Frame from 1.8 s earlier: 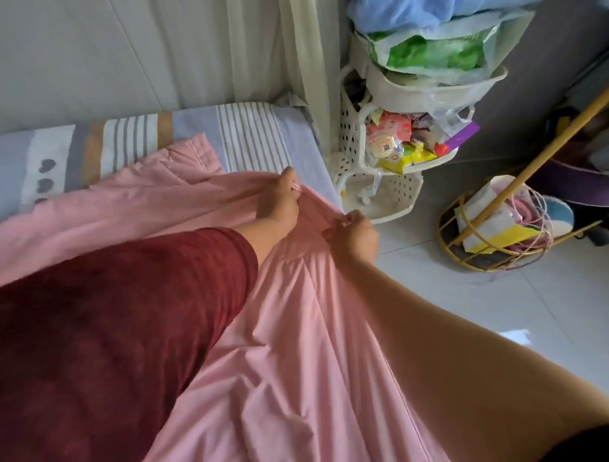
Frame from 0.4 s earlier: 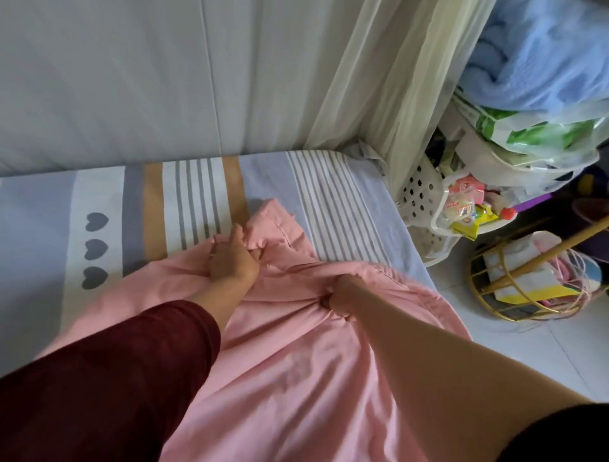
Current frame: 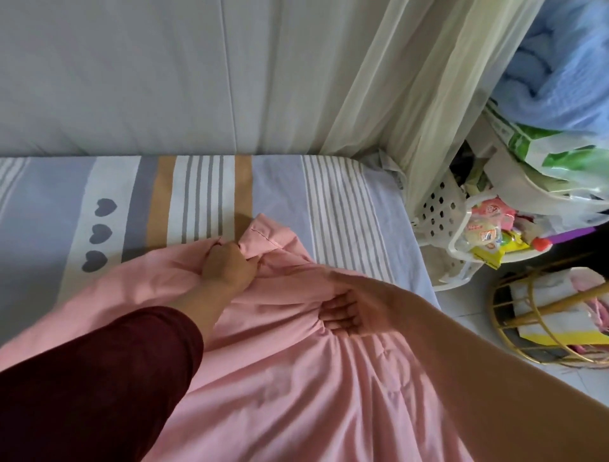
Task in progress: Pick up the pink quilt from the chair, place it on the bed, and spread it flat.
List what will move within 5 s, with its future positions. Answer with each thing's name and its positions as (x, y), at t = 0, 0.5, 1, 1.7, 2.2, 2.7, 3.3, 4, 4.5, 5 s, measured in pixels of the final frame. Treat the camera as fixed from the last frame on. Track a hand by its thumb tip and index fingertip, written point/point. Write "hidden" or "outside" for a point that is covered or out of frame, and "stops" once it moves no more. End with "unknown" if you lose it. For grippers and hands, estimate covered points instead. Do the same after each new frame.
pink quilt: (285, 371) (322, 317) (329, 310) (275, 331) (259, 337) (266, 342) (232, 277) (262, 262) (272, 251) (279, 255)
left hand: (260, 252)/(241, 257) (353, 151)/(347, 149) (364, 213)/(365, 182) (234, 249)/(228, 260) (205, 226)/(200, 242) (248, 257)/(222, 265) (171, 150)/(177, 153) (184, 171)/(188, 166) (212, 150)/(211, 150) (223, 143)/(218, 160)
right hand: (319, 275)/(321, 314) (400, 252)/(396, 249) (383, 238)/(393, 223) (317, 222)/(330, 207) (285, 211)/(280, 211) (282, 232)/(295, 242) (234, 168)/(238, 165) (334, 154)/(341, 151) (329, 154)/(351, 154) (328, 155)/(342, 161)

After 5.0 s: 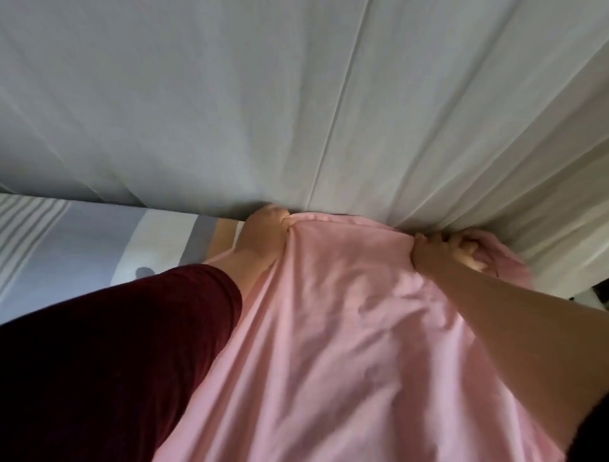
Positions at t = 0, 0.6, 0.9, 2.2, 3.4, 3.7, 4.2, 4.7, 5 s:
pink quilt: (343, 362) (240, 427) (198, 440) (41, 374) outside outside outside outside outside
left hand: (297, 210)/(284, 225) (188, 273)/(169, 303) (41, 411)/outside (35, 203)/(27, 206) outside outside outside outside outside
right hand: (418, 236)/(428, 241) (272, 263)/(275, 226) (256, 257)/(277, 225) (48, 220)/(65, 208) (37, 217)/(53, 196) outside outside outside outside

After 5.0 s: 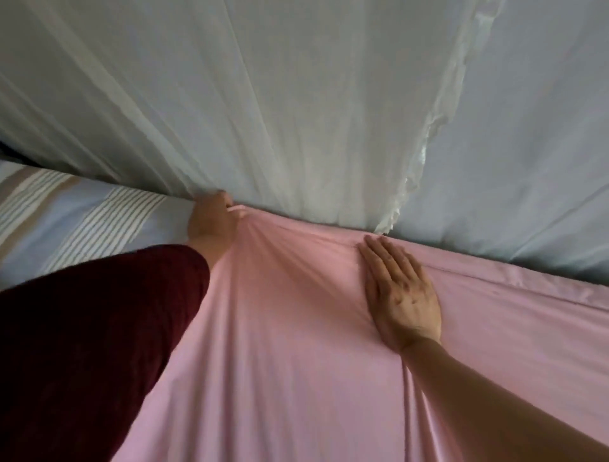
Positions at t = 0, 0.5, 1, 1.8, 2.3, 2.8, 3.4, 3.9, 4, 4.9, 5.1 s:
pink quilt: (333, 371) (325, 377) (294, 373) (284, 382) (294, 430) outside outside outside outside outside hidden
left hand: (240, 207)/(230, 207) (238, 214)/(228, 222) (239, 216)/(226, 221) (171, 233)/(169, 225) (169, 243)/(171, 230) outside/(64, 413) outside outside outside outside outside
right hand: (374, 270)/(368, 242) (360, 261)/(359, 239) (281, 254)/(290, 228) (272, 254)/(285, 227) (197, 371)/(217, 327) (173, 412)/(196, 359) outside outside outside outside outside

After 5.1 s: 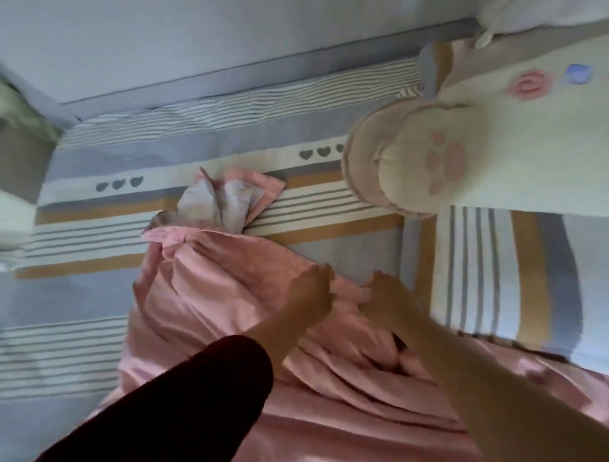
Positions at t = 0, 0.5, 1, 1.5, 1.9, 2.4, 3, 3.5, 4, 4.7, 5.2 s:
pink quilt: (333, 400) (243, 363) (224, 364) (199, 267) (208, 278) (190, 258) (175, 239) (159, 229) (165, 221) (150, 211) (156, 202)
left hand: (331, 291)/(330, 273) (159, 278)/(161, 286) (195, 269)/(207, 274) (57, 169)/(23, 156) (136, 236)/(118, 210) (131, 196)/(107, 184) (124, 170)/(101, 160) (125, 169)/(105, 162) (127, 170)/(107, 163) (127, 171)/(106, 162) (129, 169)/(118, 161)
right hand: (356, 302)/(368, 286) (253, 295)/(274, 267) (208, 253)/(227, 250) (237, 120)/(276, 108) (173, 228)/(190, 195) (158, 195)/(181, 171) (178, 185)/(185, 170) (173, 157)/(186, 156) (167, 155)/(175, 147) (153, 149)/(161, 151) (155, 157)/(166, 156)

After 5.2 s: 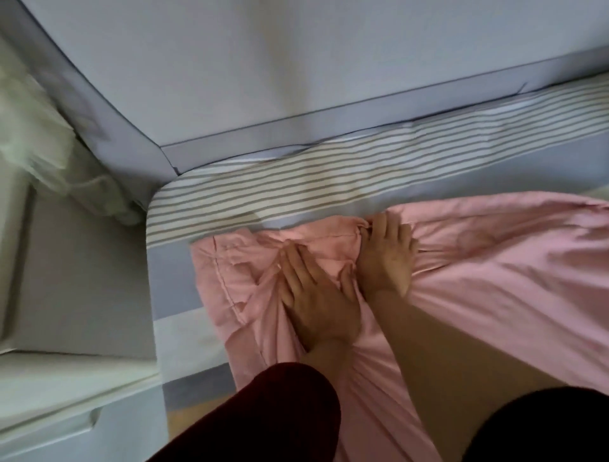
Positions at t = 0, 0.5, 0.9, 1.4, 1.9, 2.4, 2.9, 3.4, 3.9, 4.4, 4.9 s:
pink quilt: (447, 329) (365, 369) (368, 362) (374, 373) (382, 364) (342, 310) (416, 285) (397, 326) (392, 331) (387, 341) (371, 349)
left hand: (346, 263)/(302, 248) (300, 235)/(294, 217) (304, 233)/(294, 233) (309, 236)/(296, 234) (296, 219)/(299, 216) (255, 156)/(256, 150) (216, 204)/(212, 186) (172, 192)/(186, 184) (156, 205)/(166, 179) (162, 192)/(177, 192) (139, 183)/(148, 176)
right hand: (369, 232)/(378, 228) (369, 225)/(375, 228) (370, 225)/(375, 226) (371, 205)/(384, 222) (404, 202)/(412, 211) (350, 132)/(351, 123) (269, 168)/(274, 164) (218, 235)/(220, 244) (219, 235)/(216, 238) (132, 290)/(186, 294) (105, 301)/(111, 300)

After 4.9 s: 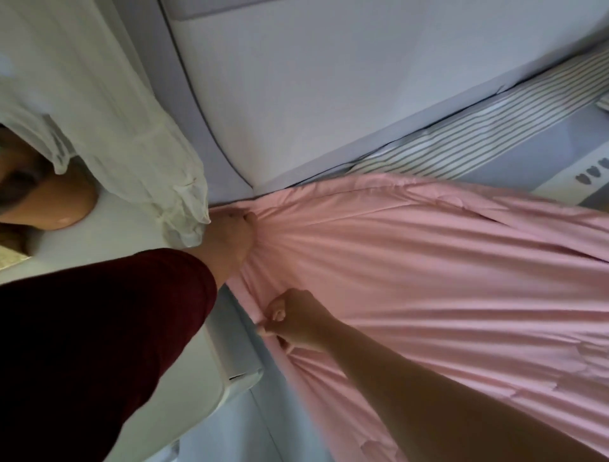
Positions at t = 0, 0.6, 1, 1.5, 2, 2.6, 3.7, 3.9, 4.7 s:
pink quilt: (457, 319) (460, 344) (446, 347) (451, 354) (584, 420) (584, 420) (584, 420) (584, 420) (474, 327)
left hand: (241, 223)/(239, 214) (328, 268)/(294, 232) (334, 274)/(297, 230) (333, 274)/(309, 226) (401, 255)/(407, 216) outside (440, 284)/(440, 269) (451, 215)/(450, 212) (456, 195)/(475, 198)
right hand: (265, 328)/(269, 326) (404, 284)/(416, 245) (408, 293)/(413, 242) (418, 285)/(419, 241) (441, 280)/(445, 258) outside (505, 336)/(510, 324) (522, 280)/(530, 270) (525, 199)/(506, 198)

